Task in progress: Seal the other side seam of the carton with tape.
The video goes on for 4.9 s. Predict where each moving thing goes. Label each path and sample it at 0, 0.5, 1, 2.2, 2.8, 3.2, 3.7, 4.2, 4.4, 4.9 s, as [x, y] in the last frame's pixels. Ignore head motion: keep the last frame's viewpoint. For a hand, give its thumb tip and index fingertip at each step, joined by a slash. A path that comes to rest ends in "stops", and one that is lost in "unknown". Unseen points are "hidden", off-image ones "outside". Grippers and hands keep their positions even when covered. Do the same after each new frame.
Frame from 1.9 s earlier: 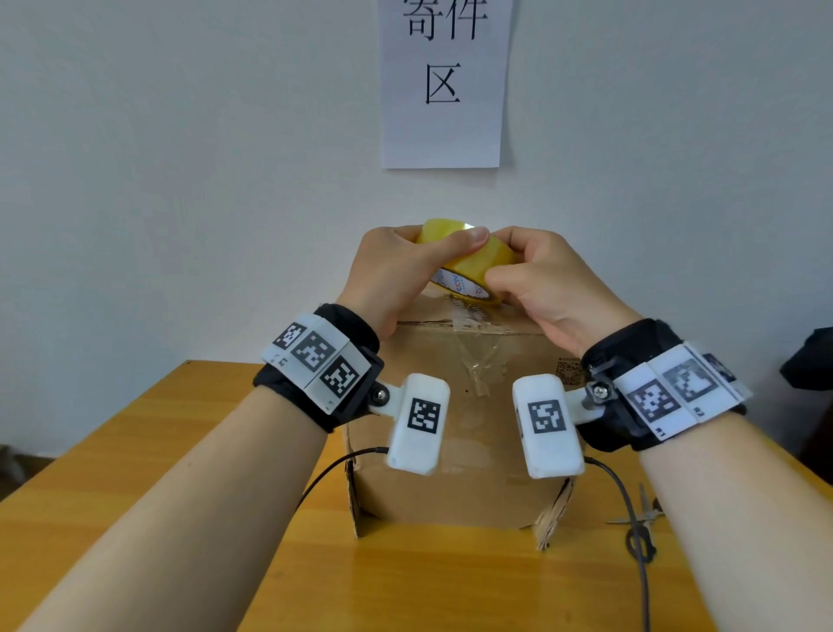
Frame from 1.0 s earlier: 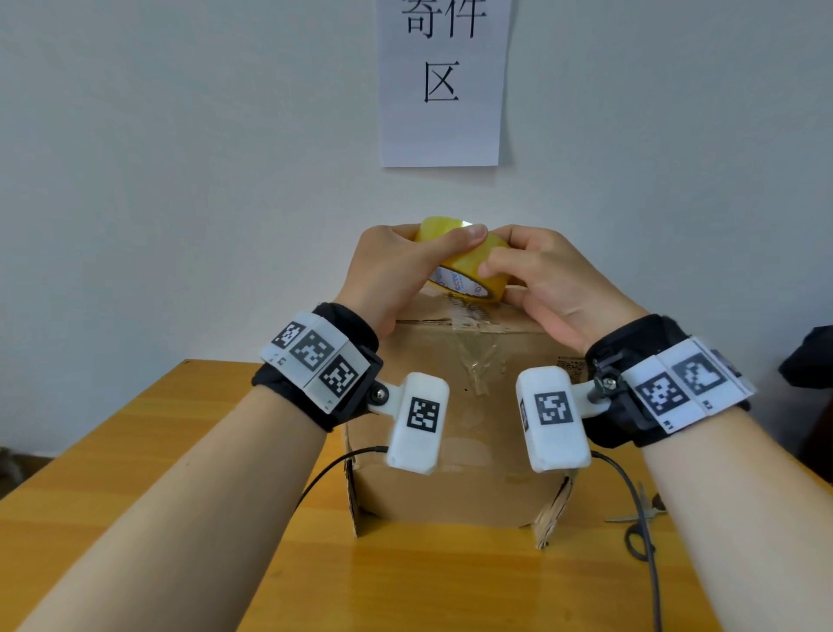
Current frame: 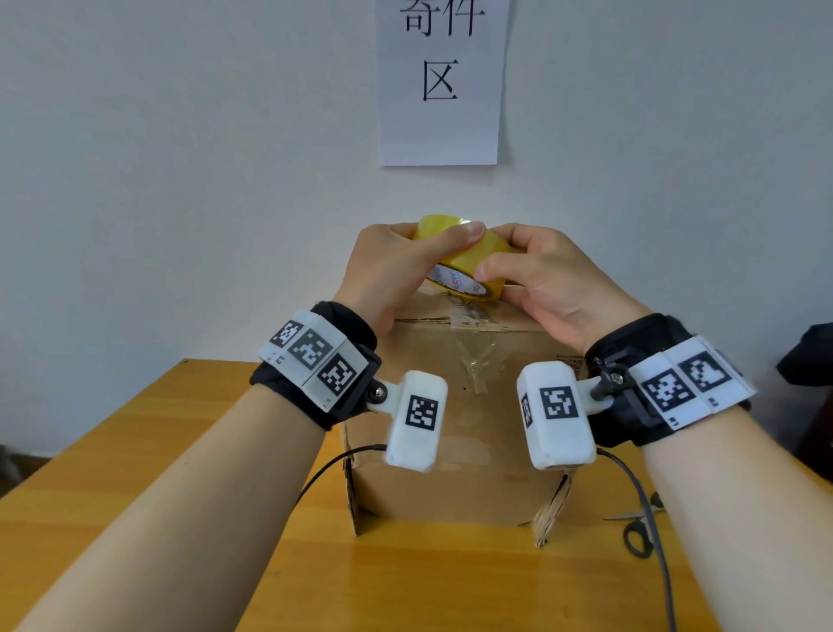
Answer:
left hand: [479, 218]/[460, 242] [479, 213]/[459, 241] [482, 220]/[464, 235] [470, 207]/[440, 190] [477, 219]/[445, 187] [493, 219]/[457, 186] stops
right hand: [470, 276]/[463, 252] [471, 279]/[463, 255] [486, 287]/[463, 257] [481, 254]/[469, 243] [483, 264]/[471, 261] [486, 254]/[483, 251] [492, 273]/[469, 256] [488, 252]/[490, 258] [492, 270]/[476, 261] [491, 259]/[475, 248]

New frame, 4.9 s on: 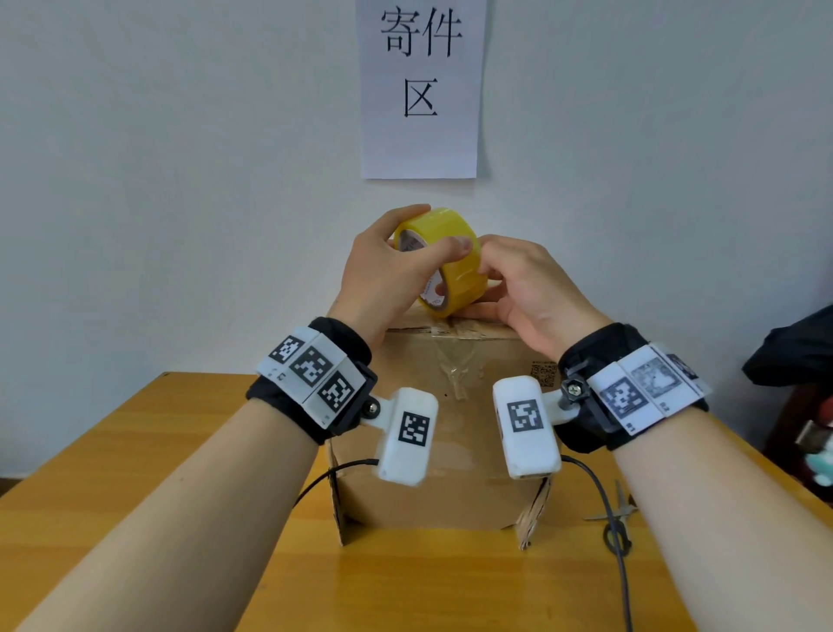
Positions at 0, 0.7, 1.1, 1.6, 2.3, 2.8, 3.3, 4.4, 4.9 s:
left hand: [470, 235]/[435, 201] [466, 232]/[435, 201] [470, 235]/[438, 202] [464, 228]/[433, 199] [459, 224]/[429, 198] [459, 226]/[429, 200] [466, 228]/[431, 201] [452, 217]/[420, 205] [455, 220]/[420, 207]
right hand: [469, 270]/[454, 260] [471, 270]/[461, 267] [480, 289]/[456, 268] [474, 269]/[458, 263] [476, 271]/[457, 261] [461, 259]/[449, 262] [471, 288]/[456, 267] [437, 258]/[443, 260] [440, 258]/[440, 263]

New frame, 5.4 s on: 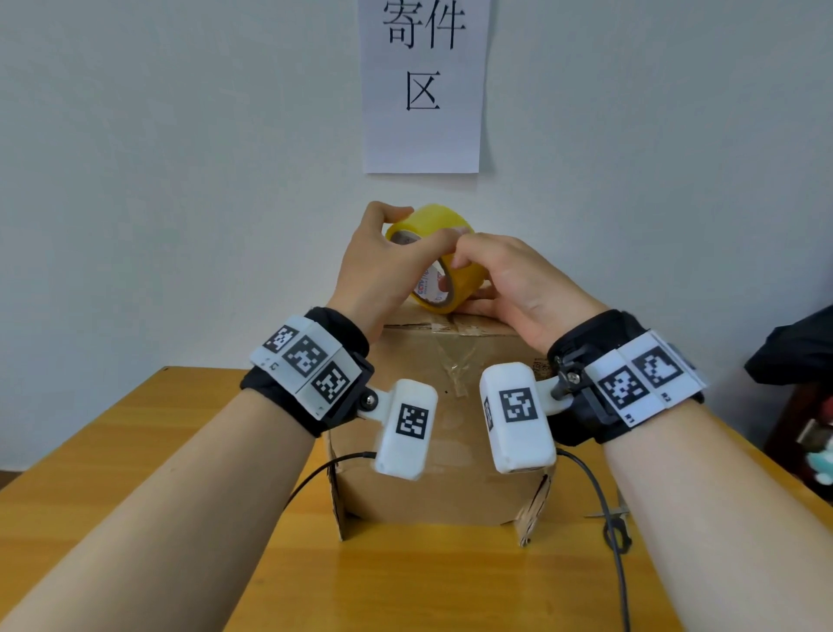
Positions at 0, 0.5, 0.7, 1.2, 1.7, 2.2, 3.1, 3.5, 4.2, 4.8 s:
yellow packing tape roll: [436, 259] [436, 258] [435, 258] [433, 258] [430, 233] [463, 185] [461, 185] [464, 190] [459, 175] [467, 181]
left hand: [462, 224]/[419, 211] [461, 221]/[419, 209] [462, 221]/[419, 210] [456, 218]/[417, 209] [425, 187]/[423, 221] [426, 139]/[433, 146] [429, 154]/[430, 170] [431, 147]/[436, 162] [427, 132]/[431, 145] [411, 109]/[400, 118]
right hand: [447, 263]/[438, 262] [447, 263]/[434, 266] [447, 264]/[433, 265] [444, 260]/[437, 262] [440, 243]/[434, 237] [450, 177]/[451, 178] [438, 169]/[439, 189] [447, 171]/[446, 191] [437, 149]/[439, 177] [447, 149]/[457, 179]

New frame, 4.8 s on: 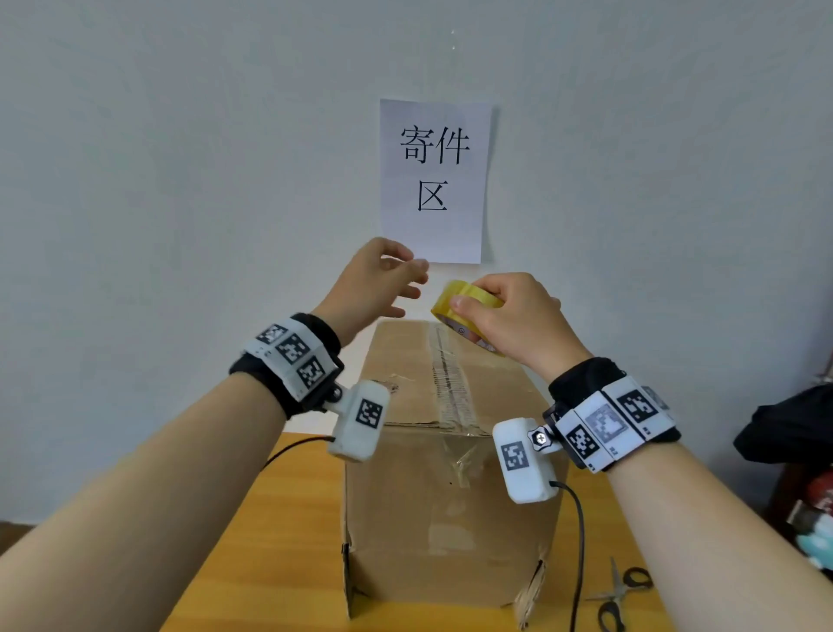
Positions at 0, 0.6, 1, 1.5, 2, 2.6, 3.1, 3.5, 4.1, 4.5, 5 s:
yellow packing tape roll: [469, 315] [467, 312] [466, 313] [466, 310] [475, 310] [474, 309] [497, 340] [482, 343] [519, 356] [492, 370] [521, 374]
left hand: [425, 257]/[416, 258] [440, 257]/[449, 278] [442, 262]/[447, 275] [424, 257]/[432, 278] [434, 261]/[438, 273] [423, 265]/[430, 272] [425, 269]/[423, 273] [415, 273]/[420, 273] [410, 264]/[424, 267] [368, 258]/[384, 263] [340, 257]/[352, 267]
right hand: [453, 291]/[460, 313] [451, 282]/[457, 306] [453, 287]/[452, 298] [458, 273]/[469, 315] [463, 279]/[478, 320] [463, 282]/[468, 313] [471, 309]/[488, 343] [468, 341]/[473, 352] [495, 327]/[511, 357] [482, 363]/[496, 386] [488, 343]/[523, 379]

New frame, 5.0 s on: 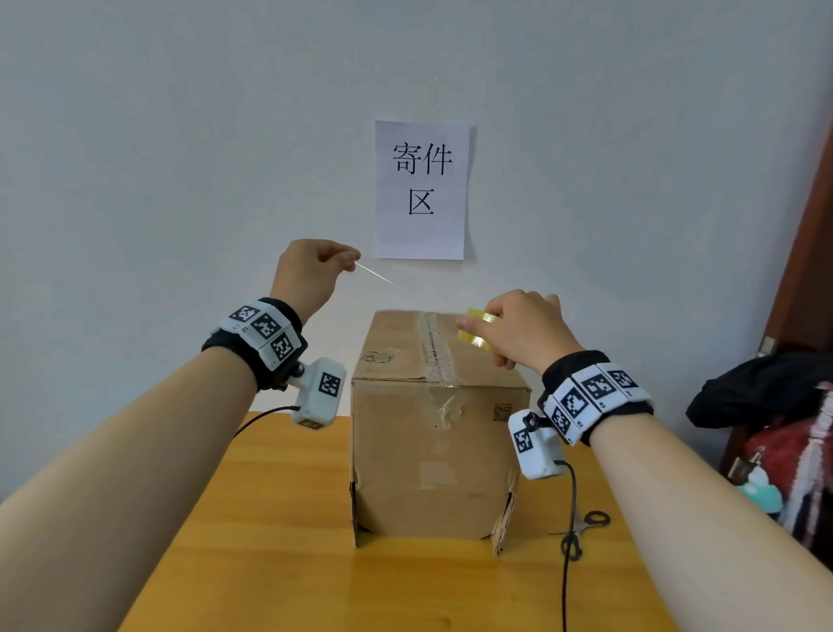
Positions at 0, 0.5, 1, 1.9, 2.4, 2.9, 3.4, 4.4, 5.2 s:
yellow packing tape roll: [484, 332] [477, 340] [497, 344] [514, 400] [515, 404] [506, 407] stops
left hand: [348, 249]/[357, 257] [325, 274]/[333, 279] [316, 291]/[328, 292] [326, 362]/[337, 362] [341, 367]/[346, 366] [340, 371]/[347, 368] [349, 373]/[334, 359] [340, 363]/[338, 369] [369, 354]/[341, 347]
right hand: [459, 309]/[486, 338] [466, 316]/[482, 344] [481, 312]/[501, 342] [502, 366]/[529, 381] [509, 373]/[533, 392] [505, 374]/[522, 393] [506, 378]/[515, 394] stops

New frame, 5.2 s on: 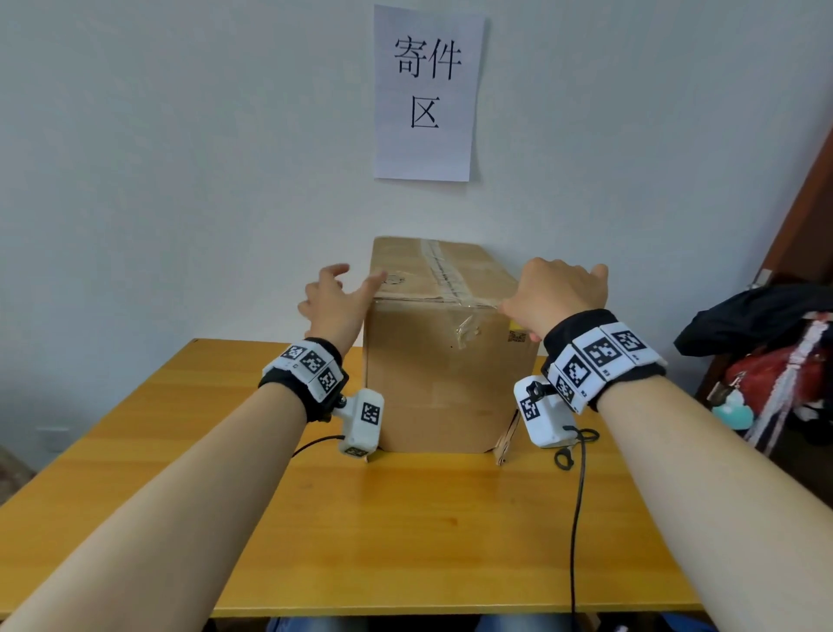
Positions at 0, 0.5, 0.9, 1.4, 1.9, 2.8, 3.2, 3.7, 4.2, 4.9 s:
yellow packing tape roll: [522, 326] [523, 328] [523, 328] [525, 327] [530, 328] [591, 334] [584, 332] [577, 334] [579, 328] [574, 335]
left hand: [380, 271]/[347, 266] [388, 277]/[357, 259] [437, 285]/[406, 247] [484, 297]/[443, 249] [477, 294]/[422, 259] [480, 296]/[417, 271] [480, 297]/[416, 273] [457, 289]/[406, 260] [442, 288]/[393, 263] [481, 291]/[448, 270]
right hand: [517, 295]/[531, 311] [520, 297]/[527, 308] [522, 299]/[526, 307] [522, 297]/[529, 309] [494, 309]/[517, 326] [567, 304]/[591, 326] [563, 306]/[587, 320] [554, 307]/[582, 318] [562, 304]/[585, 316] [552, 305]/[579, 323]

